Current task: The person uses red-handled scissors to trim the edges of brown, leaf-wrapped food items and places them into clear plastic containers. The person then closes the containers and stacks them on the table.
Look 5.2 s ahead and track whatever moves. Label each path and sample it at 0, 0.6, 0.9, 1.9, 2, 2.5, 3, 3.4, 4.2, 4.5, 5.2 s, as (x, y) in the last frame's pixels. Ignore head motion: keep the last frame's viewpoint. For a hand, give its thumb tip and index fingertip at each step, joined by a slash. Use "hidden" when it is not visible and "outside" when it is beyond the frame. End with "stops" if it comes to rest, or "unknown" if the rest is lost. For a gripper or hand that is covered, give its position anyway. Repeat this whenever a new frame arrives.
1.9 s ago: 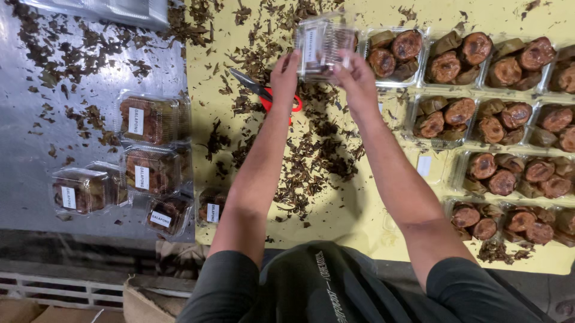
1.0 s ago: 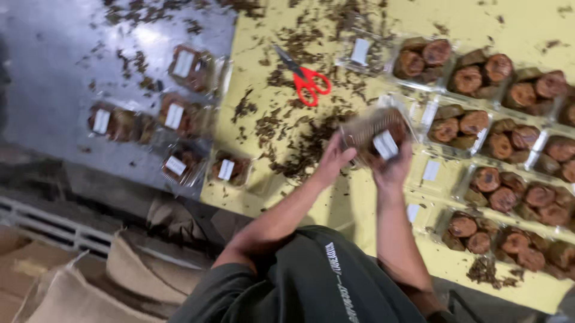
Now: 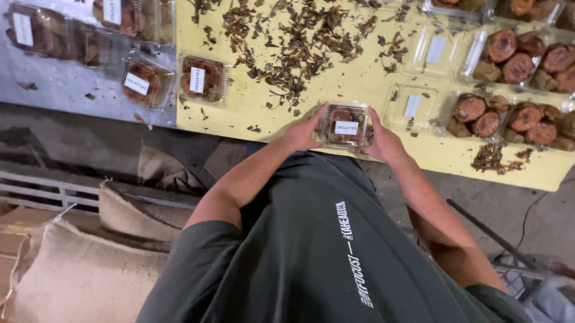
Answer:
clear plastic container of cakes: (346, 127) (284, 102) (165, 87) (173, 86) stops
clear plastic container of cakes: hidden hidden hidden outside outside outside (324, 119) (324, 122) (336, 124) (331, 125) (324, 117)
left hand: (321, 146)/(325, 99) (266, 112)/(256, 87) (154, 95)/(139, 81) outside outside outside (303, 109)/(301, 107) (301, 135)/(303, 95) (306, 145)/(305, 102) (302, 147)/(303, 105) (301, 137)/(299, 128)
right hand: (364, 152)/(373, 109) (310, 110)/(309, 99) (200, 96)/(196, 89) outside outside (448, 15)/(438, 5) (346, 111)/(346, 102) (342, 142)/(350, 104) (349, 149)/(356, 103) (348, 148)/(352, 103) (335, 144)/(339, 125)

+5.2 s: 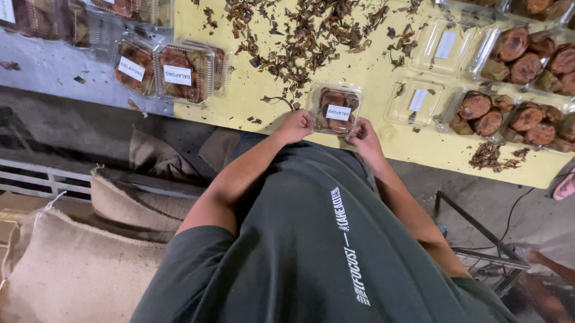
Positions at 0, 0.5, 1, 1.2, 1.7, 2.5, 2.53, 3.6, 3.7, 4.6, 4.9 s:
clear plastic container of cakes: (337, 110) (343, 113) (337, 112) (285, 103) (88, 82) (112, 58) stops
clear plastic container of cakes: (530, 6) (530, 6) (530, 6) (530, 6) (530, 6) (530, 6) (530, 6) outside outside (341, 102) (336, 106)
left hand: (313, 131)/(312, 121) (327, 87)/(329, 88) (322, 110)/(313, 102) (271, 110)/(260, 95) (74, 91)/(64, 81) (142, 21)/(136, 14) (187, 17)/(183, 9) outside (438, 5)/outside (313, 123)/(316, 80) (313, 128)/(317, 77)
right hand: (349, 139)/(354, 119) (371, 98)/(366, 96) (360, 99)/(356, 103) (316, 97)/(315, 94) (303, 73)/(296, 69) outside outside (456, 43)/(455, 34) (458, 50)/(458, 28) (354, 127)/(366, 87) (353, 132)/(364, 83)

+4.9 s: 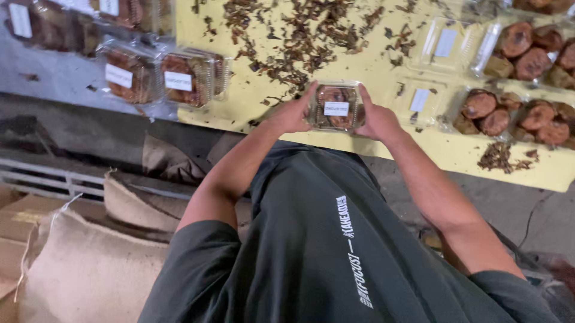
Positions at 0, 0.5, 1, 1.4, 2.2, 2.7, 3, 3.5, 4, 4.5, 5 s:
clear plastic container of cakes: (335, 107) (305, 99) outside outside stops
left hand: (312, 130)/(316, 78) (289, 117)/(271, 81) (108, 22)/(119, 34) (138, 29)/(131, 23) outside outside outside outside outside outside outside
right hand: (354, 134)/(365, 84) (330, 127)/(340, 79) outside outside outside outside outside outside outside (335, 32)/(338, 33) (327, 0)/outside

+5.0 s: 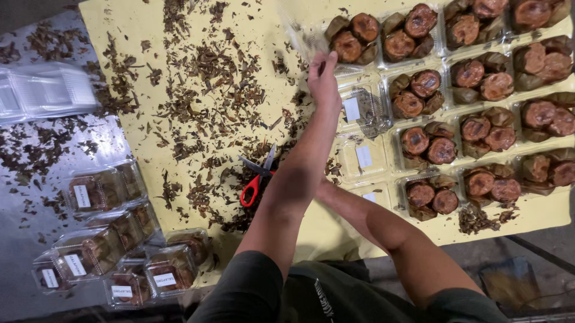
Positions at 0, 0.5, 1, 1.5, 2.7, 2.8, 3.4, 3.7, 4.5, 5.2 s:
red-handled scissors: (260, 178) (320, 219) (338, 274) (394, 186) (348, 299) (355, 294) (327, 241) (320, 242) (320, 226) (321, 230)
clear plastic container of cakes: (351, 39) (349, 38) (348, 35) (316, 36) (224, 148) (225, 149) (264, 157) (271, 158) (273, 147) (274, 148)
left hand: (332, 56)/(324, 53) (343, 48)/(321, 51) (342, 48)/(321, 50) (316, 70)/(306, 51) (211, 190)/(214, 163) (213, 192)/(214, 165) (254, 198)/(242, 170) (263, 197)/(248, 172) (265, 177)/(257, 160) (265, 183)/(253, 162)
right hand: (286, 169)/(289, 164) (327, 220)/(329, 213) (367, 283)/(363, 276) (408, 191)/(407, 184) (401, 278)/(359, 258) (396, 259)/(360, 259) (327, 203)/(333, 201) (322, 202)/(327, 205) (323, 183)/(326, 194) (323, 189)/(325, 200)

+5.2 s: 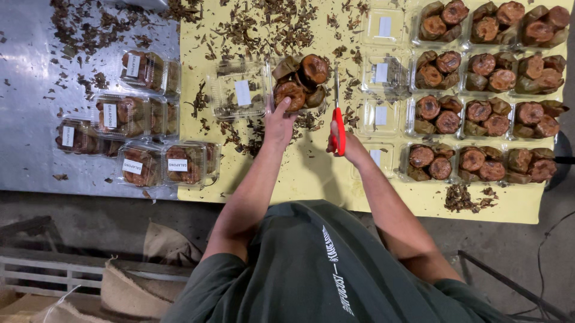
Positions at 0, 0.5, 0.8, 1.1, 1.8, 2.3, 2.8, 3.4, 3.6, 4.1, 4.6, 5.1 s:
red-handled scissors: (338, 114) (332, 111) (333, 110) (331, 117) (326, 117) stops
clear plastic container of cakes: (299, 83) (301, 85) (300, 85) (291, 91) (322, 131) (310, 172) (317, 183) (316, 188) (318, 189) (321, 189) (322, 187) (317, 187)
left hand: (287, 100)/(278, 89) (292, 105)/(281, 88) (290, 104)/(280, 88) (280, 110)/(277, 96) (305, 163)/(288, 120) (306, 176)/(285, 159) (302, 166)/(299, 159) (294, 200)/(297, 169) (293, 207)/(296, 170) (299, 177)/(304, 163) (301, 170)/(307, 169) (296, 183)/(298, 166)
right hand: (333, 122)/(329, 143) (332, 119)/(325, 144) (331, 117)/(331, 139) (333, 134)/(340, 136) (351, 122)/(334, 117) (314, 168)/(314, 146) (334, 160)/(331, 157) (334, 201)/(335, 172) (337, 210)/(337, 173) (341, 186)/(339, 168) (339, 170)/(339, 171) (334, 181)/(334, 168)

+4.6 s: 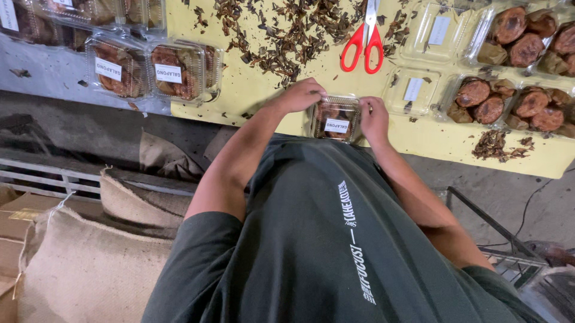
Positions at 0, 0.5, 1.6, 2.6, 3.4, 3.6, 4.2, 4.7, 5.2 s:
clear plastic container of cakes: (337, 120) (333, 120) (332, 118) (337, 123) (111, 92) (99, 25) stops
left hand: (318, 98)/(325, 97) (311, 113)/(315, 92) (314, 96)/(322, 88) (310, 151)/(313, 102) (94, 100)/(83, 80) (36, 52)/(14, 37) outside outside outside
right hand: (363, 103)/(362, 104) (357, 116)/(360, 100) (356, 95)/(361, 98) (355, 147)/(362, 103) (182, 113)/(169, 100) outside outside outside outside

